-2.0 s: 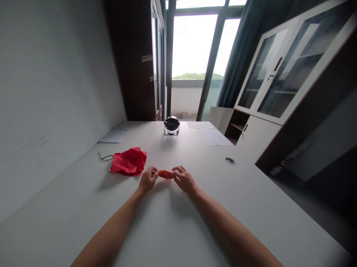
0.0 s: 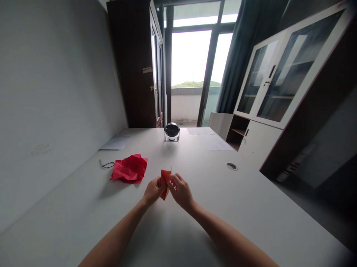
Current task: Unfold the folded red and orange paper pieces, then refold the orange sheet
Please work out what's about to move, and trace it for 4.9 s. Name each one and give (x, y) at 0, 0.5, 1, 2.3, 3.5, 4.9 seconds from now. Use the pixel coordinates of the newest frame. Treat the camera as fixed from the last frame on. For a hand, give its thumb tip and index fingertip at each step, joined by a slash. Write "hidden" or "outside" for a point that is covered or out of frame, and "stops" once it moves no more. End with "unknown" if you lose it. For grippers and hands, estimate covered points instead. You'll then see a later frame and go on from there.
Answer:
orange paper sheet: (165, 183) (172, 185) (169, 182) (168, 183) (165, 182) (133, 160)
left hand: (169, 183)/(167, 184) (173, 191)/(172, 186) (165, 182)/(167, 183) (162, 180)/(165, 180) (150, 174)/(151, 176) (120, 167)/(120, 166)
right hand: (170, 183)/(168, 180) (174, 181)/(173, 186) (175, 179)/(175, 185) (180, 175)/(180, 179) (184, 175)/(185, 177) (184, 172)/(185, 174)

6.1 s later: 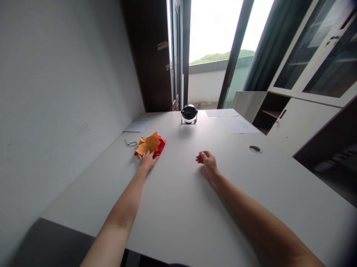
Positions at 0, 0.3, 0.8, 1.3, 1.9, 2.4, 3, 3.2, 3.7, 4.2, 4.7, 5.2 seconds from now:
left hand: (158, 156)/(155, 151) (154, 153)/(150, 148) (177, 168)/(177, 156) (179, 172)/(179, 157) (180, 175)/(181, 159) (180, 176)/(181, 161) unknown
right hand: (201, 152)/(201, 154) (200, 152)/(199, 155) (187, 167)/(186, 156) (186, 171)/(185, 158) (184, 175)/(184, 160) (184, 176)/(183, 162) unknown

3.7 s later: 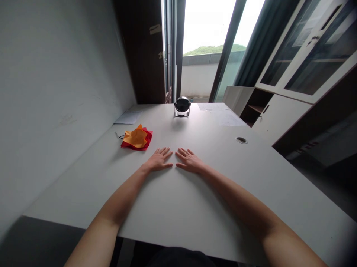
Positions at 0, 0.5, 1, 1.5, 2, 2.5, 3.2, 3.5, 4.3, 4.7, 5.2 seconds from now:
orange paper sheet: (136, 137) (136, 137) (136, 137) (136, 137) (136, 137) (135, 137) (154, 140) (173, 150) (175, 156) (174, 156) (175, 154)

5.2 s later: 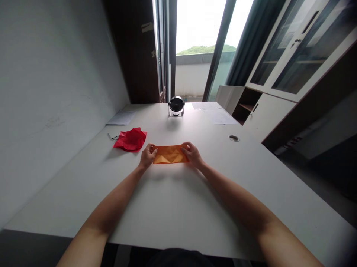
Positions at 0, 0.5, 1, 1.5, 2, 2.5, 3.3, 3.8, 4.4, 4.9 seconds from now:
left hand: (157, 150)/(156, 147) (166, 162)/(169, 157) (164, 159)/(164, 153) (159, 155)/(155, 145) (166, 160)/(169, 152) (169, 166)/(172, 157) (163, 160)/(166, 155) (162, 155)/(163, 154) (159, 153)/(162, 154) (157, 156)/(161, 152)
right hand: (183, 149)/(182, 146) (177, 156)/(173, 150) (179, 156)/(178, 148) (174, 161)/(171, 153) (175, 161)/(172, 153) (180, 153)/(179, 148) (179, 154)/(176, 150) (180, 151)/(178, 145) (180, 153)/(180, 152) (174, 163)/(170, 164)

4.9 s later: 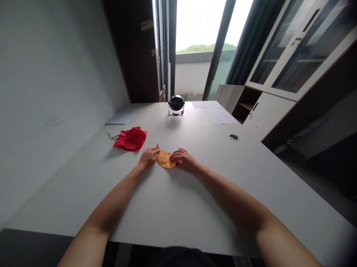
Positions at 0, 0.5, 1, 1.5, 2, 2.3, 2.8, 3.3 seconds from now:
orange paper sheet: (166, 159) (167, 155) (168, 153) (164, 150) stops
left hand: (157, 155)/(161, 152) (163, 159)/(164, 151) (163, 157)/(169, 153) (163, 158)/(167, 153) (161, 156)/(164, 149) (162, 156)/(159, 142) unknown
right hand: (174, 162)/(170, 163) (175, 157)/(176, 160) (176, 157)/(179, 155) (173, 161)/(168, 156) (176, 155)/(177, 156) (177, 153)/(177, 154) (178, 151)/(178, 153) (176, 153)/(175, 152)

